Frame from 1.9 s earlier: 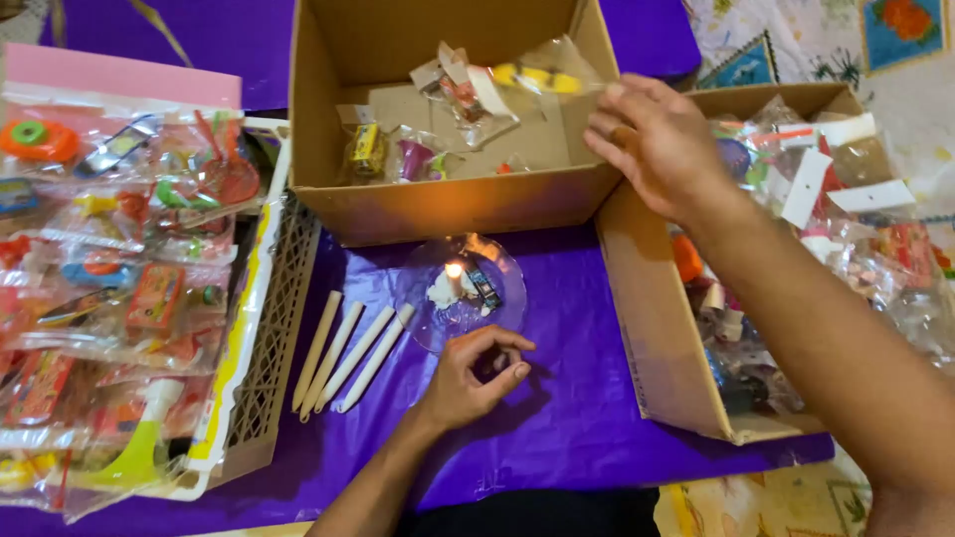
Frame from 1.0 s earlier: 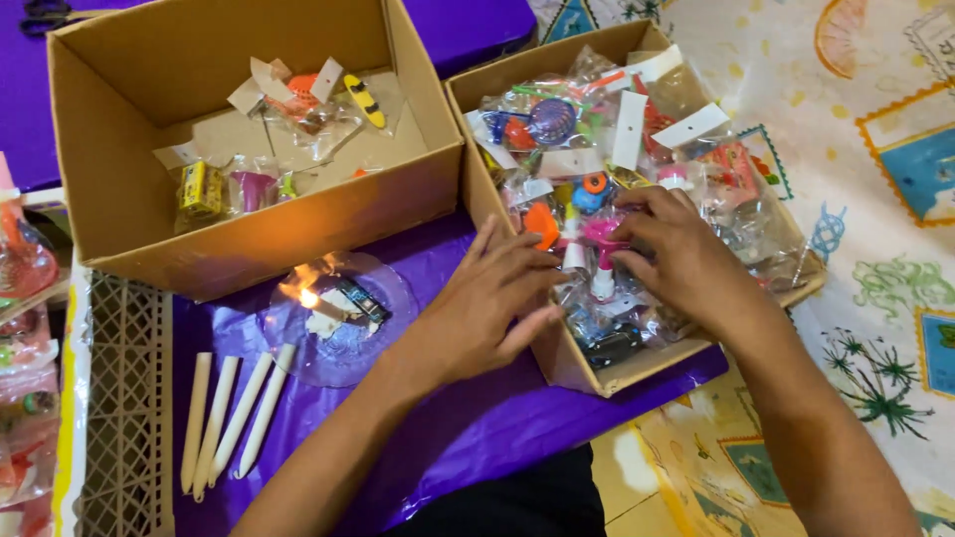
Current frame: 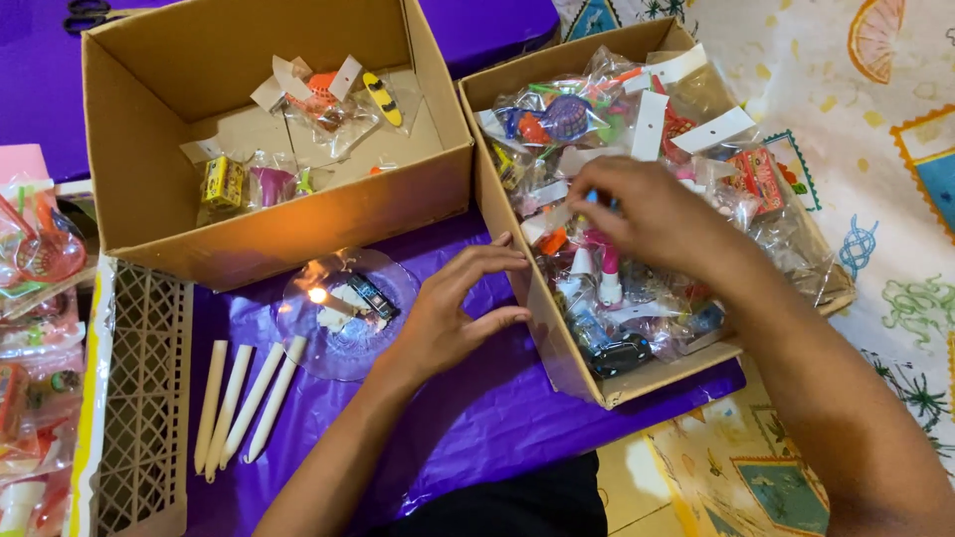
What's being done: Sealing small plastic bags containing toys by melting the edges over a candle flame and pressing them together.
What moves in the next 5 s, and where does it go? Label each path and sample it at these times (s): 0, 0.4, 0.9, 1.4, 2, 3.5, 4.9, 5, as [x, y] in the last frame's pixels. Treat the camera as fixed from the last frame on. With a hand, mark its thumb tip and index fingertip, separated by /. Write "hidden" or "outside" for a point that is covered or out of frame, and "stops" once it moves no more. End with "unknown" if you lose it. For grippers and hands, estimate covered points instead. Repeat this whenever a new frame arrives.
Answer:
bagged yellow and pink toy skateboard: [555, 227] [577, 222] [550, 308] [457, 341] [433, 384] [424, 393] [417, 414] [417, 412]
left hand: [531, 317]/[525, 265] [564, 299]/[520, 188] [526, 315]/[542, 289] [414, 320]/[411, 299] [411, 354]/[420, 352] [391, 373]/[395, 367] [398, 390]/[400, 370] [401, 392]/[404, 376]
right hand: [578, 213]/[575, 206] [652, 158]/[650, 165] [618, 275]/[578, 198] [516, 365]/[506, 318] [454, 399]/[448, 375] [460, 376]/[462, 363] [430, 392]/[432, 389] [425, 396]/[426, 385]

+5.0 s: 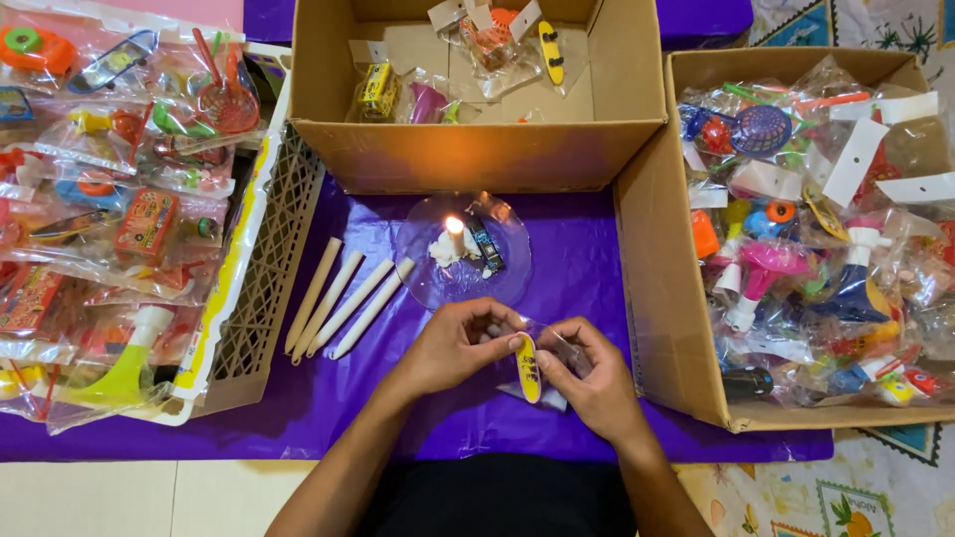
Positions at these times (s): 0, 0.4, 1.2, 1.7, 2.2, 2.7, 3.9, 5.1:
bagged yellow and pink toy skateboard: [528, 367] [528, 381] [510, 379] [504, 389] [510, 384] [496, 391] [506, 405] [526, 409]
left hand: [522, 342]/[526, 328] [529, 338]/[534, 337] [535, 377]/[534, 333] [529, 388]/[530, 359] [534, 364]/[532, 351] [522, 346]/[524, 326] [540, 374]/[559, 366] [512, 362]/[524, 349]
right hand: [539, 355]/[541, 344] [531, 355]/[543, 358] [548, 342]/[549, 334] [542, 349]/[535, 350] [545, 335]/[538, 349] [561, 334]/[532, 317] [561, 371]/[555, 371] [532, 365]/[530, 359]

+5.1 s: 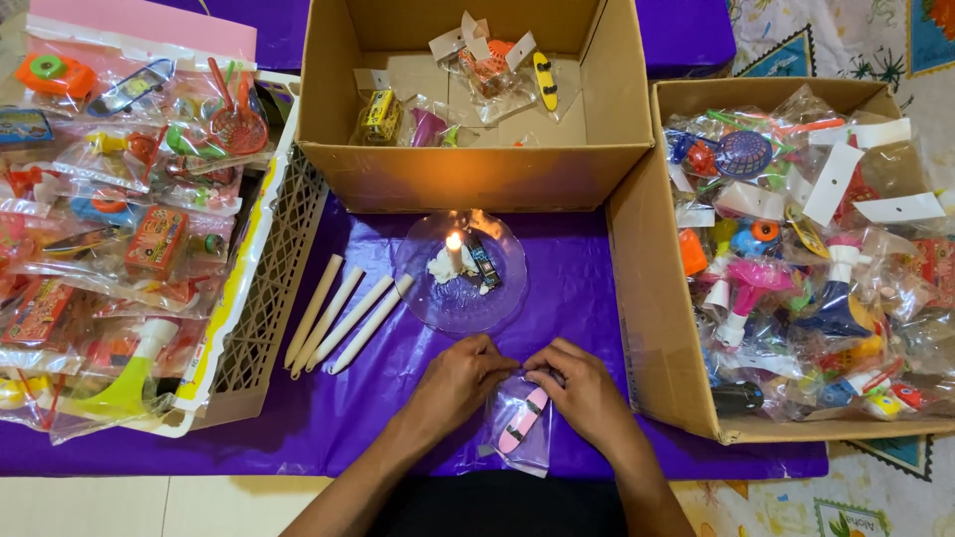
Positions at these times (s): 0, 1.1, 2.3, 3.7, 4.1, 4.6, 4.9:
left hand: [509, 374]/[520, 361] [497, 375]/[506, 375] [494, 387]/[509, 378] [482, 390]/[500, 371] [478, 388]/[500, 368] [474, 390]/[491, 372] [498, 374]/[497, 371]
right hand: [528, 377]/[526, 371] [546, 377]/[530, 371] [557, 386]/[534, 375] [543, 382]/[511, 366] [567, 390]/[532, 371] [539, 381]/[538, 372] [534, 373]/[539, 373]

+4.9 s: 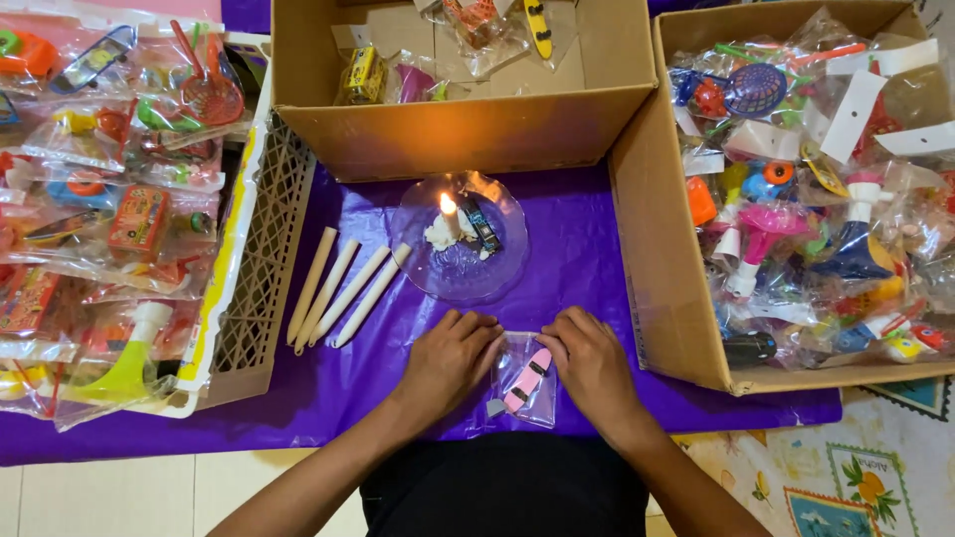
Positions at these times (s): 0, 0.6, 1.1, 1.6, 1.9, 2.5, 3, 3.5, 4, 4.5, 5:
left hand: [502, 341]/[501, 338] [515, 335]/[506, 334] [509, 337]/[507, 337] [504, 344]/[509, 342] [506, 344]/[507, 344] [500, 356]/[512, 347] [494, 361]/[519, 342] [490, 362]/[519, 338] [478, 364]/[510, 341] stops
right hand: [539, 338]/[544, 338] [541, 338]/[535, 326] [548, 336]/[536, 330] [552, 349]/[540, 345] [550, 352]/[542, 347] [548, 351]/[545, 355] [552, 352]/[540, 346] [563, 346]/[543, 343] [574, 349]/[553, 342] [579, 346]/[555, 344] [562, 354]/[530, 342]

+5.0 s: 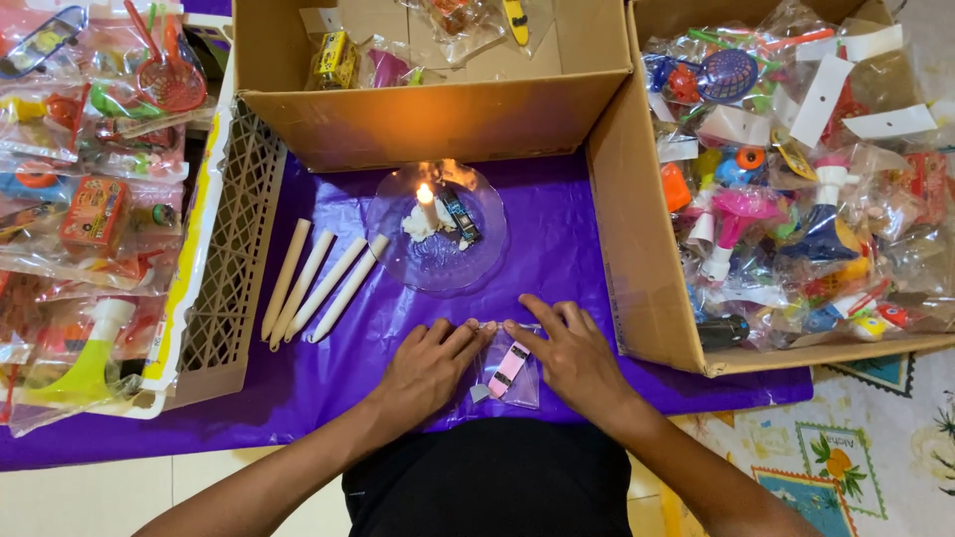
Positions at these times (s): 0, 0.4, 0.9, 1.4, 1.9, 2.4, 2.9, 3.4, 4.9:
bagged yellow and pink toy skateboard: [509, 368] [510, 365] [513, 368] [516, 367] [524, 343] [475, 314] [446, 283] [414, 258] [386, 247]
left hand: [462, 355]/[488, 330] [456, 354]/[484, 328] [460, 341]/[471, 309] [500, 328]/[492, 328] [491, 333]/[489, 327] [448, 300]/[444, 296] [416, 263]/[416, 251] [383, 221]/[387, 226] [344, 211]/[352, 221]
right hand: [541, 342]/[510, 331] [566, 346]/[534, 336] [539, 341]/[532, 334] [529, 329]/[526, 324] [519, 329]/[522, 311] [490, 285]/[493, 283] [460, 248]/[459, 244] [437, 219]/[443, 222] [408, 207]/[413, 217]

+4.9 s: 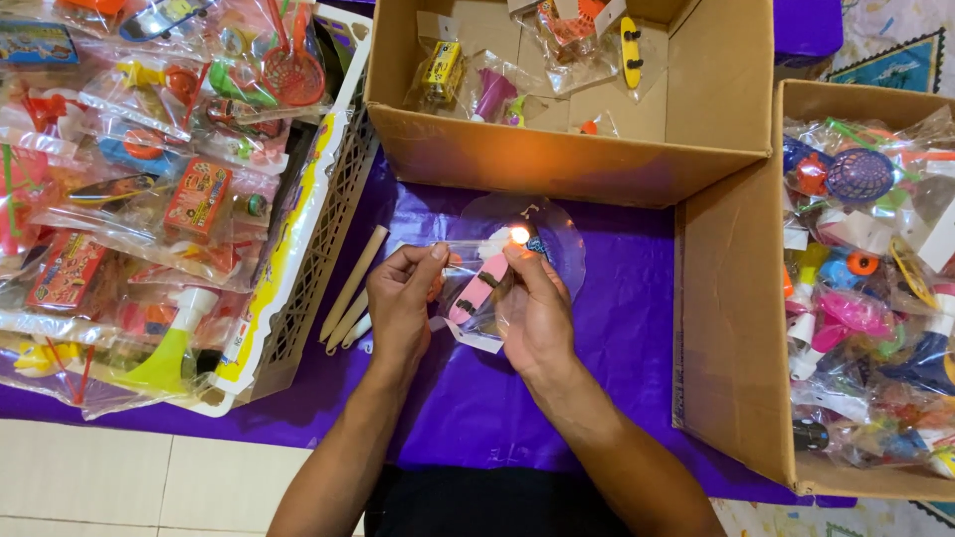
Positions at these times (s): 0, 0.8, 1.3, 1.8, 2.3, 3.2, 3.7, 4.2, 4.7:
bagged yellow and pink toy skateboard: [479, 288] [486, 285] [500, 284] [517, 283] [533, 285] [555, 295] [575, 323] stops
left hand: [446, 245]/[450, 255] [454, 243]/[456, 252] [471, 243]/[471, 247] [489, 241]/[491, 248] [510, 239]/[509, 245] [535, 245]/[530, 252] [560, 287]/[556, 281] [565, 291]/[560, 286] [568, 298]/[563, 292]
right hand: [508, 251]/[512, 262] [512, 246]/[513, 253] [531, 246]/[528, 256] [548, 244]/[548, 259] [564, 249]/[564, 261] [596, 263]/[593, 274] [624, 313]/[620, 294] [608, 317]/[609, 284] [590, 310]/[586, 293]

